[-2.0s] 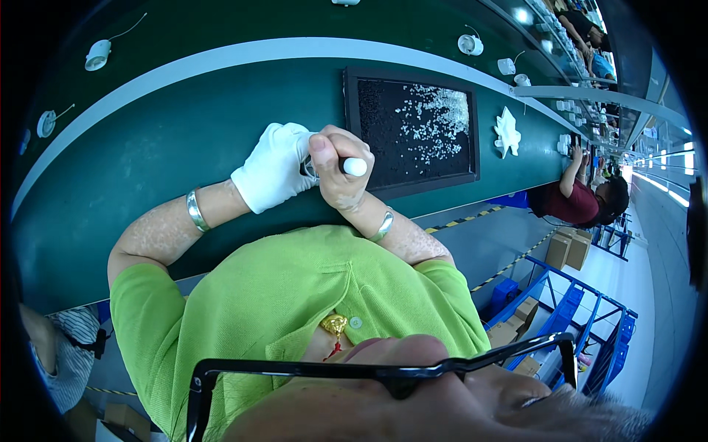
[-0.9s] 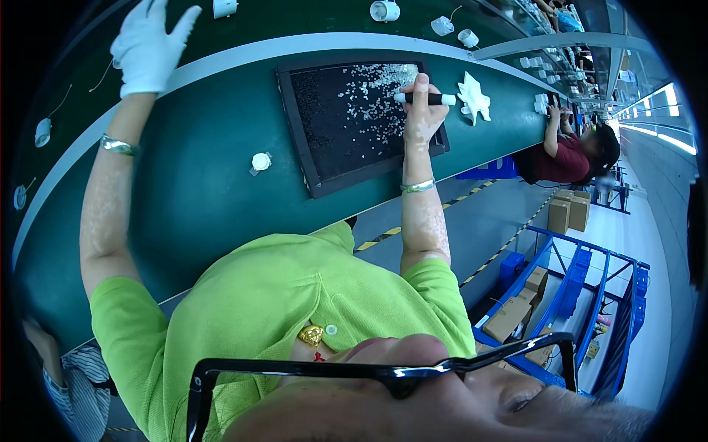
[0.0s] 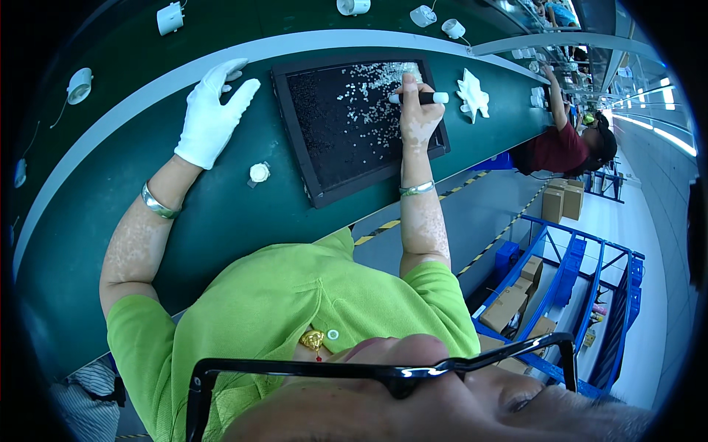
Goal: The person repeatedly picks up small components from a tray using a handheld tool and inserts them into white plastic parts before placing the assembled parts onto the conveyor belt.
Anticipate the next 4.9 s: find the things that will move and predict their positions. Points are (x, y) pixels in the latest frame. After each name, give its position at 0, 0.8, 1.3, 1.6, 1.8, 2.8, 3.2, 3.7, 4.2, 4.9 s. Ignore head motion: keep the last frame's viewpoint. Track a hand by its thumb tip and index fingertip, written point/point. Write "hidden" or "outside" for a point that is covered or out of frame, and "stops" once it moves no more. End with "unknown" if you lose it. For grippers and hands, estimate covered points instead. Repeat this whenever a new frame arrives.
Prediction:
black and white pen-shaped tool: (418, 98) (432, 104) (429, 103) (432, 101) (446, 107) (447, 109) (450, 111) (448, 118) (324, 134) (309, 140)
white plastic fan housing with wire: (423, 15) (423, 15) (423, 15) (423, 15) (423, 15) (423, 15) (346, 0) (266, 164) (250, 186) (251, 184)
right hand: (409, 76)/(400, 92) (427, 78)/(416, 99) (421, 78)/(411, 98) (427, 77)/(415, 96) (454, 86)/(431, 98) (464, 95)/(439, 100) (465, 95)/(441, 99) (483, 113)/(446, 107) (388, 98)/(319, 133) (340, 110)/(297, 142)

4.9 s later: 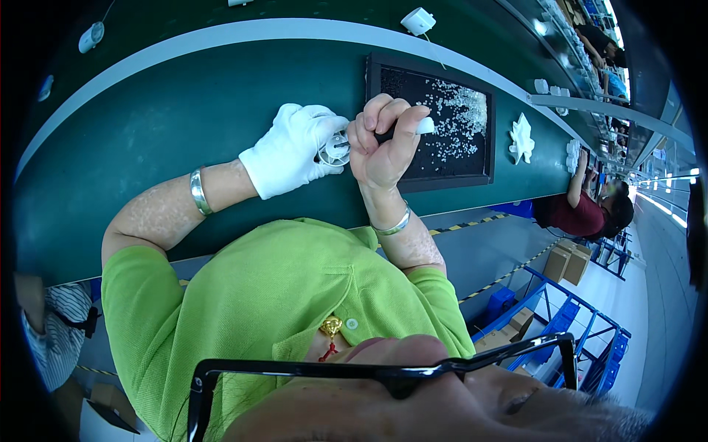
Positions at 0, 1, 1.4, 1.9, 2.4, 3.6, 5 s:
black and white pen-shaped tool: (398, 129) (371, 153) (365, 137) (513, 180) (502, 159) (492, 151) (505, 163)
white plastic fan housing with wire: (333, 149) (329, 138) (336, 148) outside outside stops
left hand: (334, 166)/(344, 126) (329, 163)/(340, 136) (330, 161)/(340, 131) outside outside (344, 93)/(351, 69) (346, 92)/(354, 68)
right hand: (435, 114)/(385, 128) (334, 127)/(341, 149) (341, 115)/(344, 137) (536, 184)/(509, 167) (513, 144)/(493, 147) (496, 131)/(484, 140) (525, 159)/(502, 153)

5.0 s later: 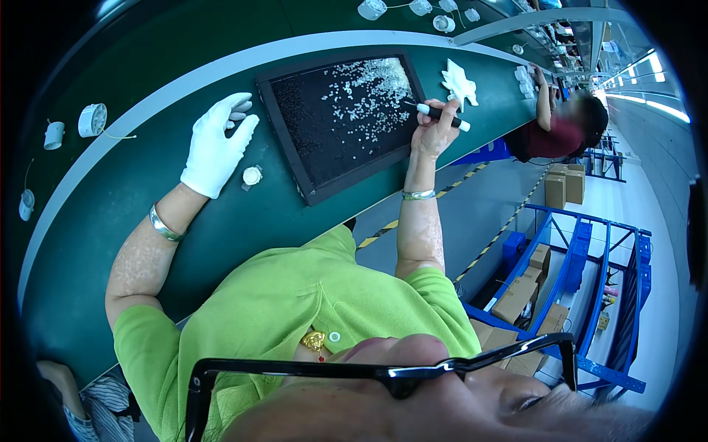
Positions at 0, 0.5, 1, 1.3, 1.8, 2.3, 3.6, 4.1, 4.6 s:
black and white pen-shaped tool: (442, 116) (443, 117) (444, 121) (444, 123) (442, 120) (454, 111) (308, 126) (299, 133) (289, 160)
white plastic fan housing with wire: (372, 9) (372, 9) (372, 9) (372, 9) outside (249, 182) (243, 177) stops
left hand: (249, 121)/(247, 96) (250, 122)/(247, 96) (282, 110)/(270, 67) (336, 36)/outside (330, 20)/outside (261, 193)/(263, 146) (272, 190)/(263, 147) (272, 190)/(262, 147) (268, 186)/(264, 160)
right hand: (461, 104)/(435, 107) (464, 107)/(436, 108) (468, 113)/(438, 112) (469, 118)/(439, 115) (466, 113)/(436, 112) (488, 107)/(454, 101) (344, 82)/(307, 127) (318, 99)/(296, 141) (243, 151)/(261, 170)

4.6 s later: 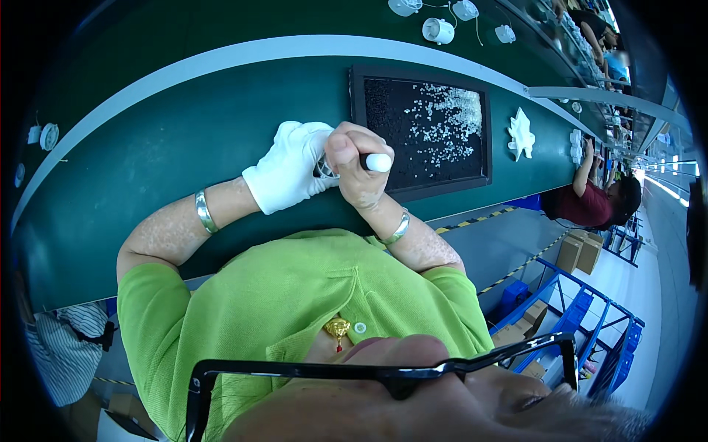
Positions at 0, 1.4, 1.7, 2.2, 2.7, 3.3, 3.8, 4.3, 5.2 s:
black and white pen-shaped tool: (370, 162) (483, 140) (482, 139) (483, 144) (476, 137) (480, 142) (394, 139) (380, 152) (479, 135)
white plastic fan housing with wire: (326, 166) outside stops
white plastic fan housing with wire: (405, 4) outside outside outside (335, 134) (335, 160) (330, 161) (323, 164) (197, 79)
left hand: (331, 175)/(338, 149) (361, 7)/outside (355, 5)/outside (330, 9)/outside (309, 158)/(325, 107) (324, 182)/(341, 139) (334, 180)/(340, 139) (328, 178)/(329, 147) (175, 5)/outside
right hand: (331, 138)/(337, 160) (485, 119)/(470, 127) (482, 118)/(469, 127) (485, 122)/(470, 129) (469, 116)/(463, 124) (518, 142)/(476, 137) (433, 119)/(386, 138) (358, 141)/(347, 156) (532, 144)/(474, 132)

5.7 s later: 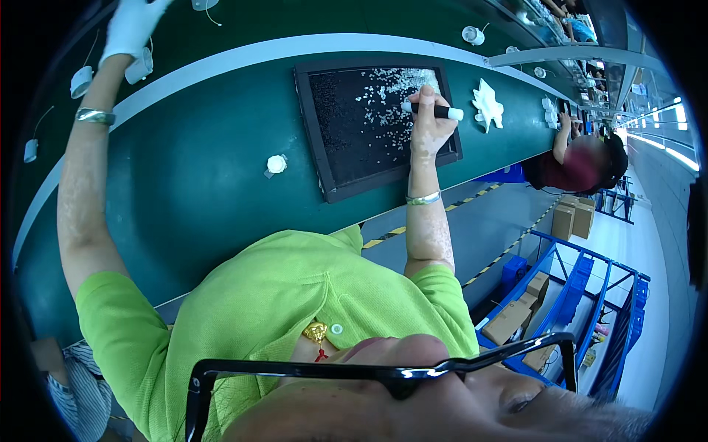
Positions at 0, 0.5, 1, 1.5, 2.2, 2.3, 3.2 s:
black and white pen-shaped tool: (433, 110) (425, 110) (424, 112) (423, 112) (426, 108) (431, 112) (338, 126)
white plastic fan housing with wire: (205, 2) outside (251, 76) (261, 118) (258, 120) (263, 130) (285, 158)
right hand: (427, 87)/(414, 100) (419, 88)/(406, 99) (414, 89)/(404, 102) (413, 91)/(405, 99) (419, 87)/(408, 98) (437, 88)/(416, 103) (374, 95)/(332, 129)

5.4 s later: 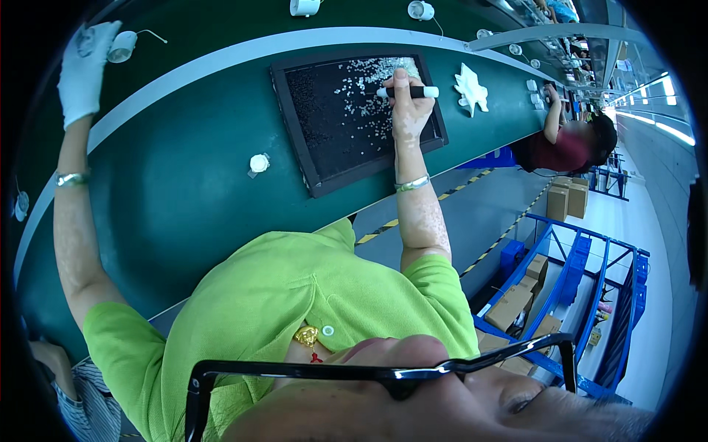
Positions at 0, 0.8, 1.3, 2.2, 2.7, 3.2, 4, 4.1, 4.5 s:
black and white pen-shaped tool: (407, 92) (410, 97) (407, 96) (407, 97) (406, 97) (425, 101) (336, 112) (330, 116) (321, 122)
white plastic fan housing with wire: hidden (243, 98) (243, 98) (245, 98) (245, 99) (244, 97) (279, 154) stops
left hand: (138, 30)/(116, 21) (248, 119)/(248, 69) (247, 117)/(248, 76) (248, 118)/(248, 76) (247, 118)/(248, 76) (249, 117)/(249, 74) (279, 179)/(282, 133) stops
right hand: (401, 71)/(391, 85) (392, 76)/(392, 86) (392, 77)/(388, 86) (392, 76)/(389, 84) (389, 77)/(388, 89) (436, 86)/(416, 91) (377, 81)/(332, 110) (364, 81)/(326, 112) (343, 90)/(310, 129)

